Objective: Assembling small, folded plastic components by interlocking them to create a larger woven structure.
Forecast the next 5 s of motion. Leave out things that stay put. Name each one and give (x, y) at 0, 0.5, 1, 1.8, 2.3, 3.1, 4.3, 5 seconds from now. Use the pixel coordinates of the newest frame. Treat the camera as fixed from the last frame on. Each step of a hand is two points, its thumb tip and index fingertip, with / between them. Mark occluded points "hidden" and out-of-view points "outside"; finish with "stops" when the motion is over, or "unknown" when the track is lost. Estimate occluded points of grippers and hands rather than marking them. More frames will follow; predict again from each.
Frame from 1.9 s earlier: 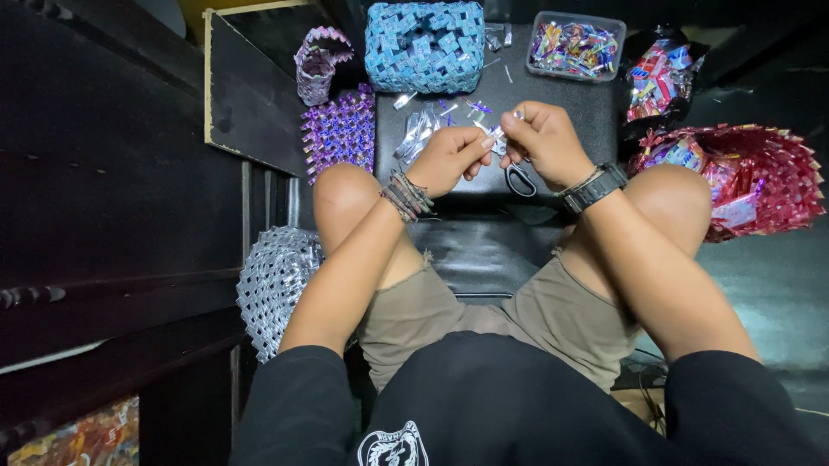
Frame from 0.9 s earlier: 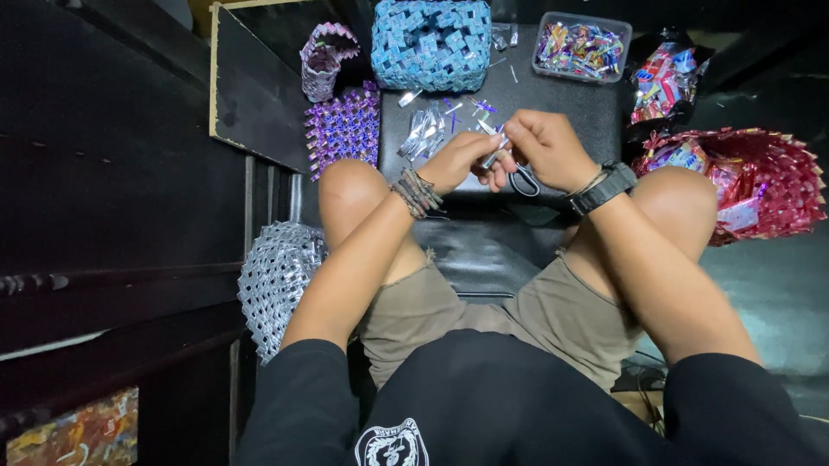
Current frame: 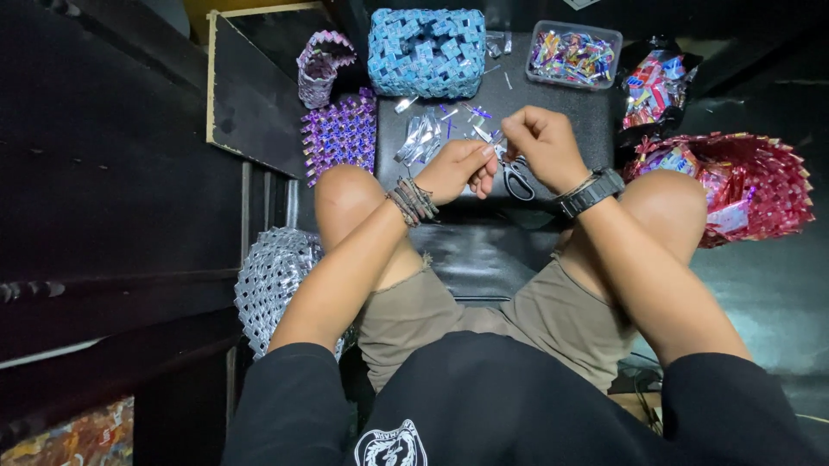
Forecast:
small silver plastic wrapper strip: (499, 145) (499, 146) (504, 147) (502, 140) (502, 130) (502, 140) (486, 131) (505, 105)
left hand: (488, 147)/(491, 171) (492, 149)/(496, 174) (501, 165)/(500, 181) (499, 152)/(491, 180) (491, 144)/(482, 170) (492, 161)/(489, 166) (466, 124)/(464, 140) (481, 132)/(487, 115)
right hand: (506, 122)/(506, 139) (506, 123)/(510, 139) (517, 117)/(516, 144) (514, 117)/(513, 139) (533, 98)/(515, 125) (519, 114)/(517, 143) (527, 111)/(507, 123) (523, 114)/(513, 123)

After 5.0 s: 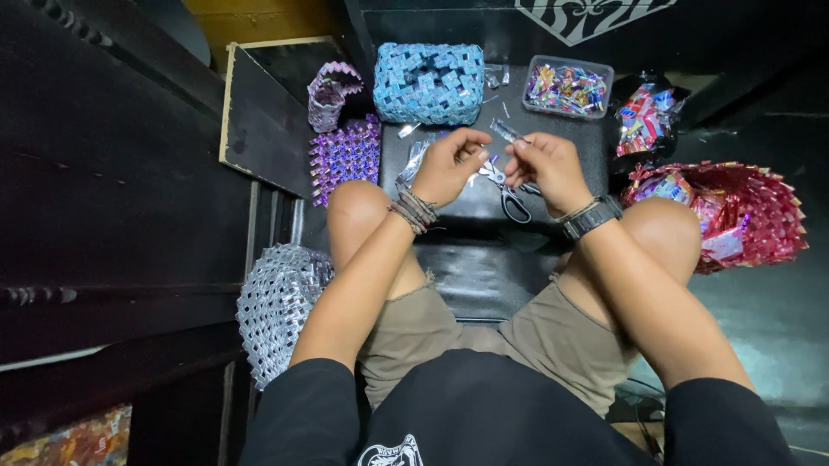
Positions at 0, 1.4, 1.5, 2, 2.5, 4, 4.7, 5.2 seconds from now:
small silver plastic wrapper strip: (505, 132) (489, 143) (489, 141) (488, 145) stops
left hand: (482, 157)/(487, 141) (482, 154)/(484, 148) (483, 153)/(485, 147) (482, 154)/(483, 152) (482, 157)/(483, 159) (477, 152)/(489, 129) (477, 146)/(481, 133) (476, 153)/(477, 128)
right hand: (521, 141)/(512, 149) (496, 157)/(486, 175) (498, 156)/(487, 174) (497, 157)/(490, 176) (495, 162)/(494, 183) (499, 160)/(493, 181) (491, 164)/(497, 159) (492, 160)/(496, 152)

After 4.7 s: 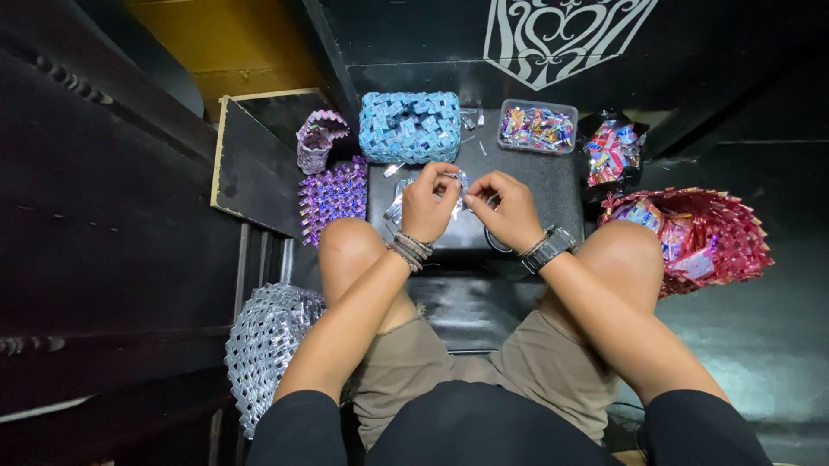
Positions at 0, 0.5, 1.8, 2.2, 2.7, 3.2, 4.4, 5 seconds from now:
left hand: (454, 184)/(456, 173) (454, 190)/(453, 168) (453, 187)/(464, 177) (440, 176)/(450, 165) (443, 176)/(450, 169) (442, 179)/(449, 174) (445, 177)/(452, 174) (454, 181)/(455, 185)
right hand: (468, 200)/(473, 195) (469, 196)/(472, 189) (475, 193)/(476, 191) (458, 209)/(461, 189) (457, 196)/(465, 185) (460, 196)/(465, 187) (459, 207)/(468, 201) (480, 179)/(482, 177)

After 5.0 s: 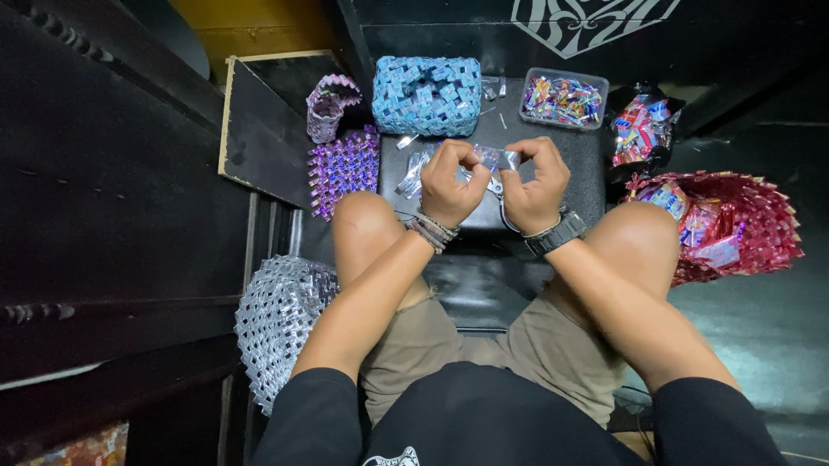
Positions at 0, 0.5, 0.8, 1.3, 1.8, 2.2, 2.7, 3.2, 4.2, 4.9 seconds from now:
small silver plastic wrapper strip: (496, 158) (499, 151) (496, 146) (492, 151) (501, 194) (501, 215) (492, 186) (490, 168) (493, 161) (488, 156)
left hand: (477, 159)/(478, 163) (480, 151)/(478, 150) (473, 146)/(475, 146) (476, 148)/(483, 143) (487, 205)/(486, 198) (484, 223)/(475, 220) (488, 186)/(475, 196) (478, 165)/(483, 157) (480, 166)/(484, 166) (468, 162)/(472, 162)
right hand: (505, 157)/(508, 155) (517, 148)/(516, 137) (514, 143)/(519, 144) (505, 143)/(508, 146) (512, 202)/(516, 197) (528, 224)/(531, 224) (500, 194)/(510, 199) (502, 166)/(510, 153) (500, 160)/(501, 162) (500, 167)/(505, 149)

